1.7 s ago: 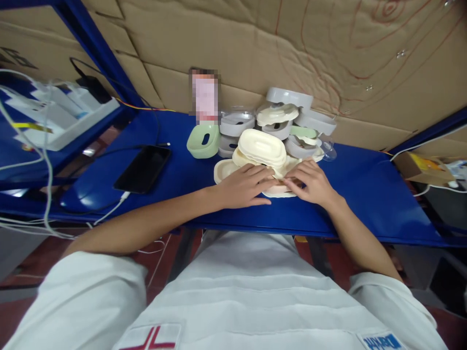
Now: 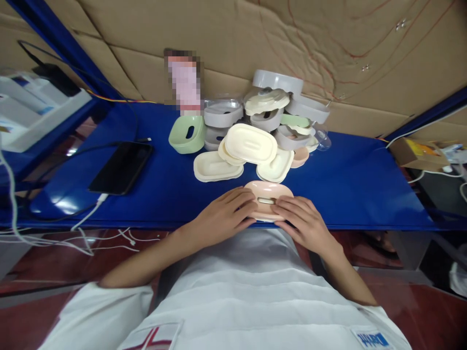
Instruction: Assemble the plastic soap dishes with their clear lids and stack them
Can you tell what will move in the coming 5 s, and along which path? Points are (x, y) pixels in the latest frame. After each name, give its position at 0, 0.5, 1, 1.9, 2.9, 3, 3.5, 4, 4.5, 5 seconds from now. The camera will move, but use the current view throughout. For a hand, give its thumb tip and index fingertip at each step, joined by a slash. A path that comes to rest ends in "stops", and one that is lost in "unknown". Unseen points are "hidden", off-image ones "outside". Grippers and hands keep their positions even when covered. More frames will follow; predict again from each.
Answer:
pink soap dish: (268, 196) (252, 195) (251, 195) (249, 195) (241, 205) (239, 204) (238, 205) (238, 206) (236, 208) (248, 212)
cream soap dish base: (267, 217) (254, 213) (254, 213) (253, 213) (248, 223) (248, 222) (247, 223) (247, 225) (246, 228) (257, 230)
clear plastic lid: hidden hidden hidden hidden (237, 162) (245, 190) (240, 203) (241, 204) (240, 207) (251, 210)
grey soap dish: (278, 83) (278, 83) (258, 83) hidden (264, 100) stops
left hand: (253, 218)/(256, 209) (239, 214)/(245, 209) (240, 217)/(245, 209) (240, 218)/(245, 209) (240, 223)/(241, 204) (242, 224)/(237, 191) (243, 228)/(242, 188) (242, 232)/(234, 196) (244, 234)/(243, 192) (243, 233)/(244, 190)
right hand: (278, 225)/(274, 208) (311, 129)/(310, 115) (266, 77)/(264, 77) unknown

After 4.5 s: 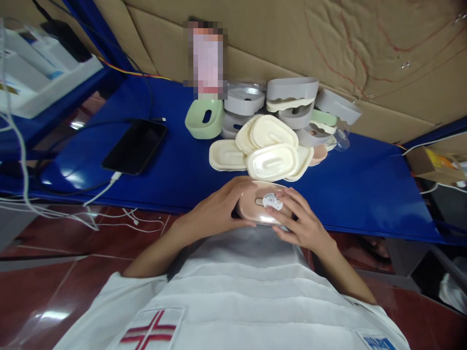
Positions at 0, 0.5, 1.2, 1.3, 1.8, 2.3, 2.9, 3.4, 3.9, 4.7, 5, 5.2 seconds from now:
pink soap dish: (260, 201) (273, 207) (351, 175) (356, 169) stops
cream soap dish base: (262, 222) (273, 225) hidden hidden hidden hidden hidden hidden hidden hidden hidden hidden
clear plastic lid: (266, 201) (278, 205) (353, 170) (357, 166) stops
cream soap dish base: (272, 162) (272, 162) (270, 168) (269, 177) (271, 190) (270, 190) (262, 200) (269, 213) (269, 213) hidden hidden hidden
grey soap dish: (338, 107) (338, 107) (338, 107) (338, 107) (338, 107) (337, 105) (290, 181) (271, 193) (270, 193) (267, 203) stops
clear plastic lid: hidden hidden hidden hidden hidden hidden hidden hidden (365, 122) (271, 200) stops
left hand: (257, 227)/(261, 185) (257, 226)/(263, 183) (253, 203)/(259, 185) (252, 203)/(255, 192) (251, 204)/(252, 199) (251, 205)/(251, 198) (254, 212)/(261, 186) (253, 211)/(259, 202) (252, 210)/(258, 202) (253, 215)/(263, 181) (251, 214)/(265, 190) (251, 215)/(264, 193)
right hand: (275, 224)/(269, 209) (280, 227)/(275, 209) (336, 160)/(329, 145) (339, 143)/(331, 130) (343, 130)/(347, 126) (339, 125)/(350, 105) (294, 204)/(292, 191) (310, 183)/(304, 170) (385, 121)/(393, 110) (276, 231)/(267, 209) (274, 231)/(262, 218) (276, 234)/(264, 222)

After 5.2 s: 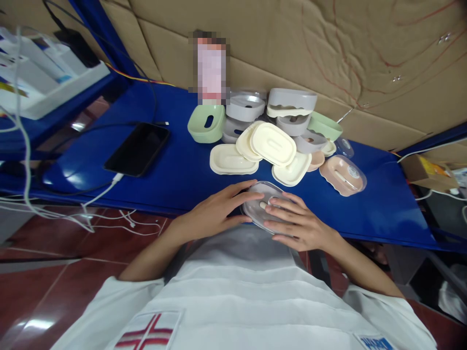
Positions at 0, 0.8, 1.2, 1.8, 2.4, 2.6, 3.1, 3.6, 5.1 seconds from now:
grey soap dish: (265, 206) (321, 200) (337, 197) (366, 192) stops
clear plastic lid: (269, 203) (325, 197) (341, 194) (369, 188) stops
cream soap dish base: (274, 144) (274, 144) (274, 144) (274, 144) (261, 180) (262, 185) (256, 204) (264, 204) hidden
grey soap dish: (310, 142) (310, 142) (310, 142) (310, 142) (310, 142) (301, 148) (262, 182) (261, 187) (252, 200)
left hand: (249, 219)/(263, 197) (250, 219)/(261, 200) (249, 219)/(260, 203) (241, 189)/(240, 170) (246, 202)/(255, 192) (245, 207)/(253, 203) (248, 209)/(258, 191) (248, 208)/(255, 198) (246, 215)/(253, 179)
right hand: (274, 238)/(262, 226) (319, 219)/(327, 195) (335, 205)/(346, 179) (323, 183)/(323, 162) (292, 176)/(281, 169) (313, 156)/(306, 145) (271, 203)/(259, 191) (277, 178)/(266, 166) (268, 227)/(254, 217)

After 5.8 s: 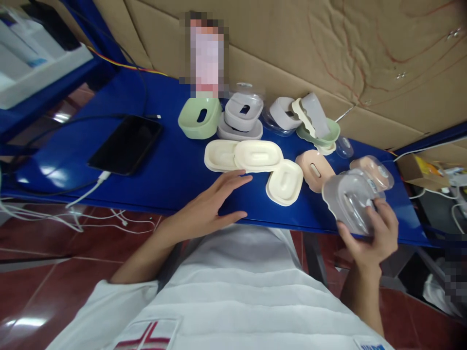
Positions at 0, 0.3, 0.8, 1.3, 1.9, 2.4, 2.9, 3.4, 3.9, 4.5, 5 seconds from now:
grey soap dish: (348, 203) (353, 209) (371, 195) stops
clear plastic lid: (353, 199) (357, 206) (373, 190) stops
cream soap dish base: (285, 183) (285, 183) (285, 183) (282, 184) (260, 191) (257, 201) (257, 200) (258, 203) (257, 211) (262, 214) (264, 215)
grey soap dish: (243, 112) (243, 112) (243, 112) (243, 112) (243, 112) (243, 112) (246, 106) (268, 181) (257, 194) stops
clear plastic lid: hidden hidden hidden hidden hidden hidden hidden (243, 99) (243, 99) (242, 99) (250, 92)
cream soap dish base: (258, 156) (258, 156) (258, 156) (258, 156) (258, 156) (272, 160) stops
pink soap dish: (315, 169) (315, 169) (315, 169) (321, 166) (313, 148) (312, 152) stops
left hand: (245, 213)/(254, 178) (245, 214)/(254, 186) (250, 218)/(263, 197) (267, 232)/(280, 205) (244, 210)/(243, 203) (241, 216)/(243, 214) (237, 213)/(245, 210) (240, 207)/(257, 189) (242, 209)/(248, 201) (243, 210)/(250, 202) (244, 212)/(250, 202)
right hand: (332, 221)/(365, 209) (342, 219)/(360, 206) (316, 190)/(322, 172) (326, 184)/(324, 174) (287, 173)/(277, 158) (285, 161)/(275, 153) (247, 123)/(247, 114) (289, 203)/(273, 199) (269, 218)/(259, 205) (242, 112)/(244, 89) (247, 110)/(249, 81)

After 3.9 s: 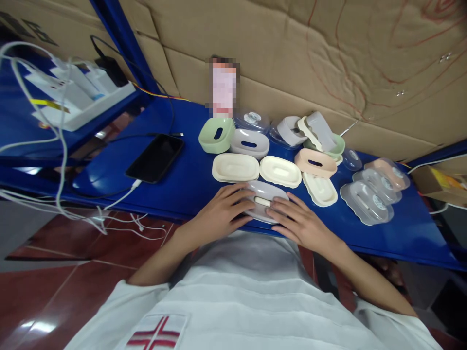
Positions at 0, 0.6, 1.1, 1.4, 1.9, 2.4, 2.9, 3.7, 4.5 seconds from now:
grey soap dish: (264, 201) (267, 202) (266, 202) (260, 204) (262, 206) (369, 167) (399, 167) stops
clear plastic lid: (252, 120) (252, 118) (259, 113) (274, 179) (266, 203) (374, 163) (403, 163) stops
cream soap dish base: (280, 172) (280, 172) (280, 172) (280, 172) (280, 172) (280, 172) (280, 172) (271, 190) (264, 212)
pink soap dish: (316, 162) (316, 162) (316, 162) (316, 162) (316, 162) (316, 162) (316, 162) (316, 162) (266, 197)
left hand: (250, 216)/(256, 209) (251, 218)/(258, 210) (252, 220)/(258, 211) (252, 217)/(257, 186) (252, 221)/(262, 192) (251, 221)/(262, 195) (251, 221)/(261, 204) (249, 206)/(258, 196) (252, 214)/(266, 197)
right hand: (276, 227)/(266, 214) (251, 129)/(254, 110) (256, 127)/(258, 103) (277, 199)/(278, 162) (264, 228)/(262, 197) (360, 182)/(389, 153) (394, 166)/(409, 158) (294, 193)/(283, 184) (267, 221)/(257, 203)

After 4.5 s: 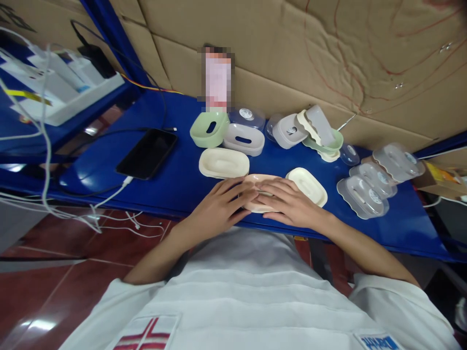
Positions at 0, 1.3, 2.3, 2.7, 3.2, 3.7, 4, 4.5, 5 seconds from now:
pink soap dish: (261, 192) (263, 191) (256, 193) (258, 196) (377, 168) (387, 171) (389, 175) stops
clear plastic lid: (350, 155) hidden (262, 190) (263, 193) (383, 164) (392, 167) stops
cream soap dish base: (307, 186) (307, 186) (307, 186) (307, 186) (307, 186) (307, 186) (281, 192) (276, 196) (264, 202)
cream soap dish base: (329, 156) (329, 156) (329, 156) (329, 156) (329, 156) (329, 156) (329, 156) (320, 155) (282, 174)

